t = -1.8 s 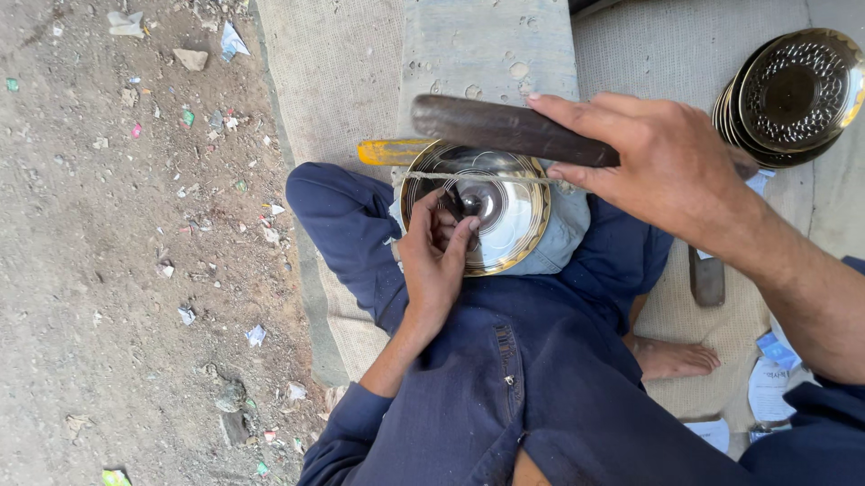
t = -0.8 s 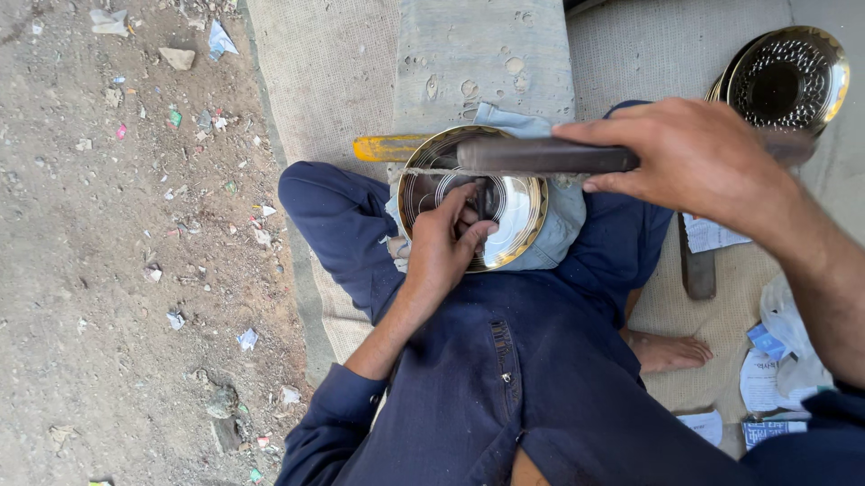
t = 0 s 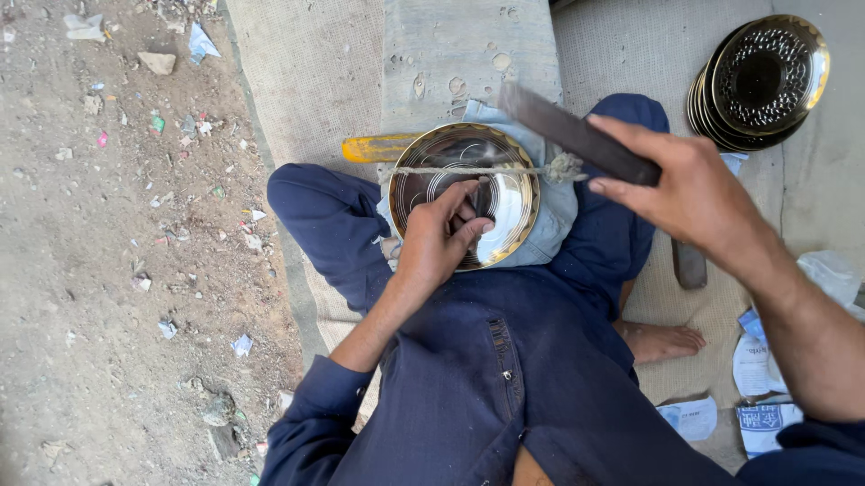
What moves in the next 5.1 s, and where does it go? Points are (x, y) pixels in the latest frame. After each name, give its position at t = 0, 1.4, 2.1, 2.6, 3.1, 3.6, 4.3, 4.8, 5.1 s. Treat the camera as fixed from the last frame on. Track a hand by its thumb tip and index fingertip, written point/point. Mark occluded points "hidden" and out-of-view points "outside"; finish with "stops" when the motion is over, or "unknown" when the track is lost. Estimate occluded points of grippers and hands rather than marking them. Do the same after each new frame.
dark wooden striking stick: (630, 165) (540, 119) (625, 179) (622, 195) (580, 133) (514, 113) (571, 115) (634, 179) (660, 200)
small dark metal chisel: (482, 201) (444, 207) (492, 206) (490, 204) (444, 204) (440, 213) (452, 197) (489, 199) (490, 209)
left hand: (491, 224)/(481, 184) (465, 221)/(437, 192) (493, 228)/(500, 182) (495, 231)/(495, 186) (465, 218)/(440, 192) (459, 217)/(426, 198) (476, 216)/(446, 184) (499, 229)/(494, 186) (490, 234)/(502, 191)
right hand: (587, 199)/(579, 128) (529, 166)/(483, 109) (589, 203)/(592, 126) (591, 218)/(595, 151) (555, 171)/(530, 103) (497, 153)/(455, 86) (561, 159)/(510, 108) (599, 209)/(580, 138) (617, 229)/(640, 163)

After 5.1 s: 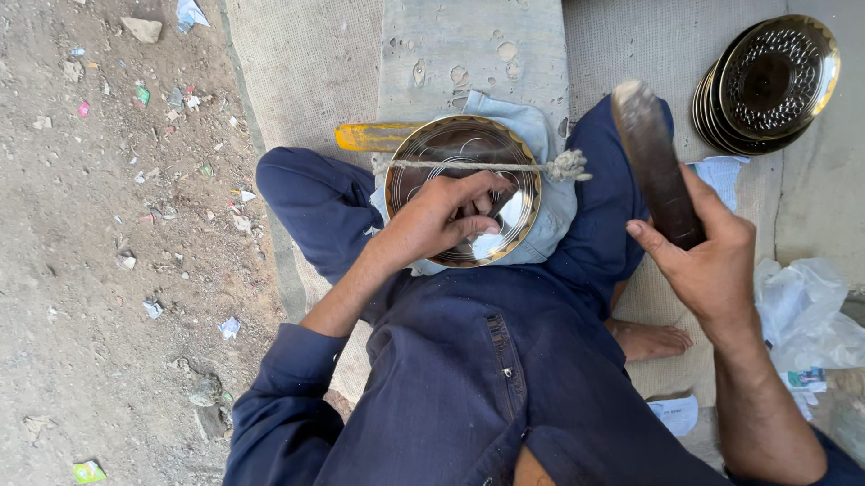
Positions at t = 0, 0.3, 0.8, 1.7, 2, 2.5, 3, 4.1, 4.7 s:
dark wooden striking stick: (672, 205) (654, 231) (626, 241) (575, 125) (574, 137) (554, 121) (611, 120) (648, 220) (610, 134)
small dark metal chisel: (499, 205) (509, 211) (507, 212) (452, 198) (443, 204) (441, 201) (465, 191) (512, 205) (469, 190)
left hand: (498, 231)/(512, 188) (501, 235)/(525, 194) (500, 236)/(523, 196) (469, 220)/(448, 185) (463, 217)/(437, 195) (462, 209)/(429, 189) (483, 212)/(459, 177) (511, 229)/(526, 186) (484, 210)/(465, 173)
right hand: (626, 232)/(655, 167) (615, 241)/(648, 186) (603, 252)/(628, 199) (551, 172)/(520, 104) (545, 172)/(501, 114) (536, 161)/(485, 99) (577, 158)/(533, 95) (608, 236)/(642, 183) (572, 173)/(554, 100)

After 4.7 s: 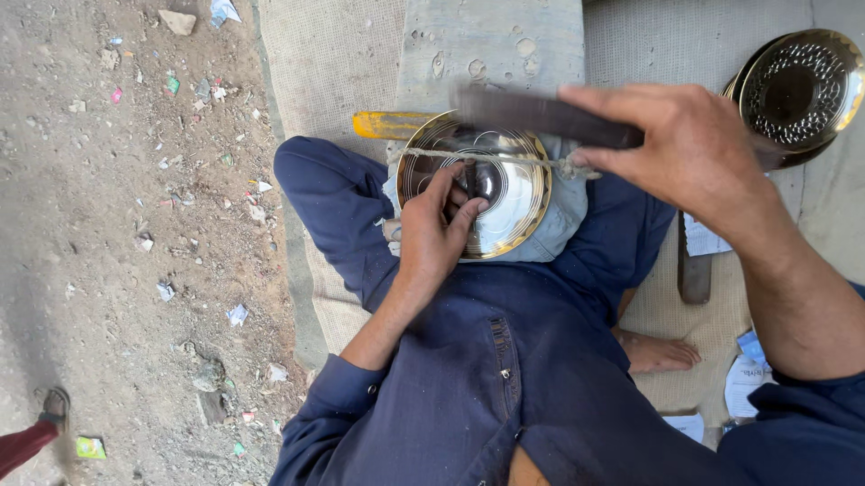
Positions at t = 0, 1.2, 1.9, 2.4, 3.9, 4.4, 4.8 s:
dark wooden striking stick: (611, 130) (586, 131) (645, 228) (644, 240) (624, 149) (642, 208) (651, 225)
small dark metal chisel: (470, 184) (460, 184) (508, 194) (491, 188) (480, 184) (499, 195) (511, 200)
left hand: (484, 204)/(467, 165) (479, 199)/(455, 166) (506, 220)/(518, 175) (494, 213)/(496, 174) (491, 208)/(480, 165) (496, 219)/(503, 177) (507, 227)/(521, 186)
right hand: (572, 169)/(556, 94) (559, 166)/(520, 94) (605, 239)/(629, 175) (607, 245)/(637, 192) (584, 189)/(576, 114) (604, 234)/(625, 167) (609, 245)/(641, 188)

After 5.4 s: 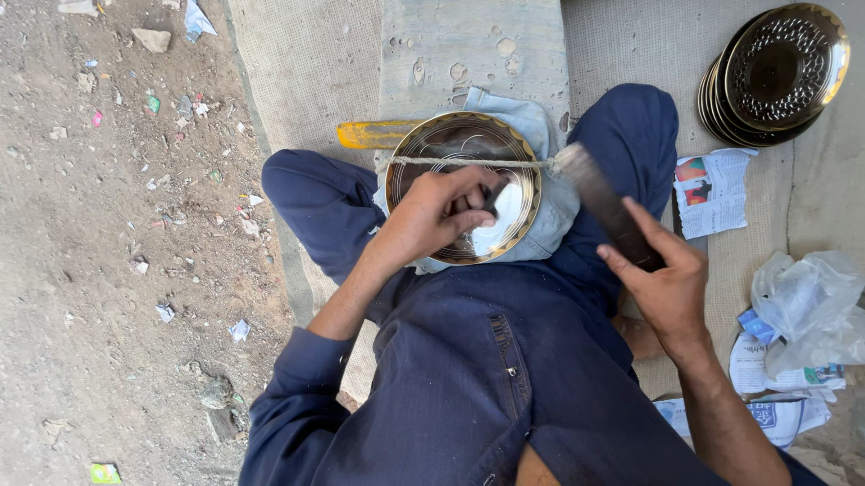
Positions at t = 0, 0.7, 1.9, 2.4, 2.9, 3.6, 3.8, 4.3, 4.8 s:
dark wooden striking stick: (630, 239) (596, 141) (624, 263) (617, 279) (627, 227) (577, 126) (550, 114) (618, 160) (607, 276)
small dark metal chisel: (492, 198) (462, 190) (507, 217) (498, 210) (500, 206) (446, 189) (439, 193) (474, 190) (502, 225)
left hand: (490, 226)/(500, 188) (475, 212)/(458, 174) (501, 243)/(523, 202) (488, 237)/(506, 204) (493, 230)/(514, 187) (463, 210)/(442, 178) (460, 211)/(434, 183) (482, 218)/(473, 178) (490, 248)/(518, 214)
right hand: (601, 250)/(626, 198) (558, 174)/(544, 103) (603, 274)/(625, 224) (591, 283)/(624, 240) (593, 239)/(624, 181) (554, 174)/(521, 110) (544, 166)/(506, 106) (590, 206)/(577, 136) (585, 285)/(612, 236)

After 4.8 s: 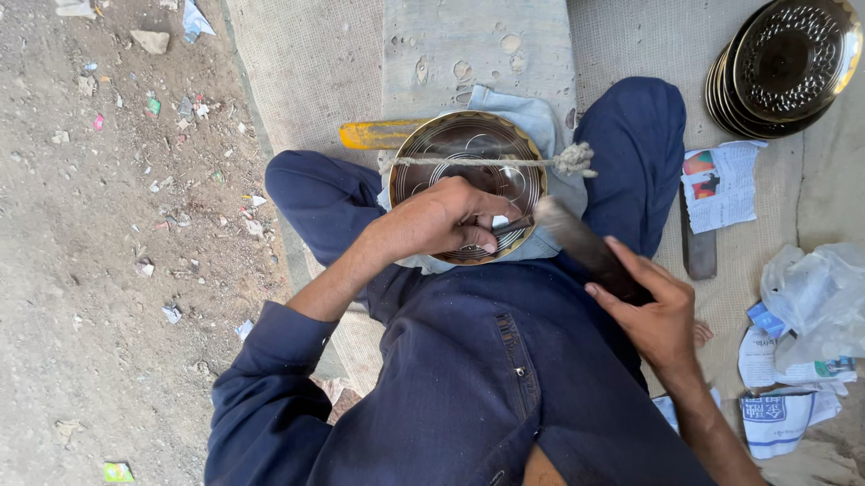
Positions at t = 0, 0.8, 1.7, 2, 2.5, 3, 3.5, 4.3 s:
dark wooden striking stick: (615, 275) (611, 250) (614, 190) (627, 245) (625, 280) (607, 254) (614, 160) (668, 250)
small dark metal chisel: (510, 227) (502, 209) (471, 194) (497, 206) (500, 224) (495, 205) (452, 182) (379, 194)
left hand: (498, 250)/(526, 216) (491, 235)/(510, 197) (479, 220)/(470, 179) (488, 235)/(504, 196) (487, 241)/(516, 216) (483, 230)/(501, 195) (464, 207)/(450, 173) (395, 180)/(383, 172)
right hand: (593, 285)/(619, 235) (588, 262)/(608, 207) (581, 216)/(575, 141) (590, 260)/(614, 194) (591, 283)/(635, 243) (579, 272)/(602, 217) (567, 177)/(552, 106) (652, 217)/(697, 197)

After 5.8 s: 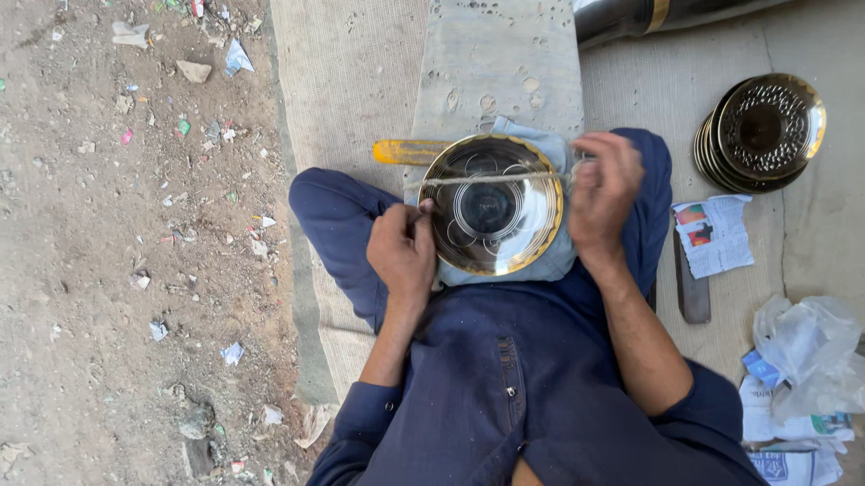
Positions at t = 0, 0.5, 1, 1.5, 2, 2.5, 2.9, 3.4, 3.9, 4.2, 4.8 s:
dark wooden striking stick: (654, 286) (644, 303) (723, 226) (608, 157) (601, 149) (626, 264) (629, 257) (610, 191) (592, 158) (581, 142) (612, 175)
small dark metal chisel: (416, 216) (428, 221) (439, 226) (457, 223) (468, 214) (515, 226) (514, 225) (468, 213) (455, 210) (468, 210) (472, 208)
left hand: (424, 201)/(415, 217) (360, 240)/(353, 229) (460, 236)/(447, 219) (475, 230)/(453, 204) (486, 232)/(466, 198) (508, 250)/(527, 211) (506, 249)/(526, 213) (481, 230)/(464, 196) (472, 227)/(449, 197) (484, 228)/(466, 196) (484, 230)/(468, 196)
right hand: (581, 144)/(574, 129) (627, 284)/(659, 267) (671, 223)/(688, 206) (583, 180)/(574, 116) (565, 181)/(534, 122) (607, 283)/(615, 227) (598, 262)/(630, 215) (583, 220)/(558, 160) (563, 192)/(533, 141) (549, 176)/(528, 103) (585, 208)/(560, 153)

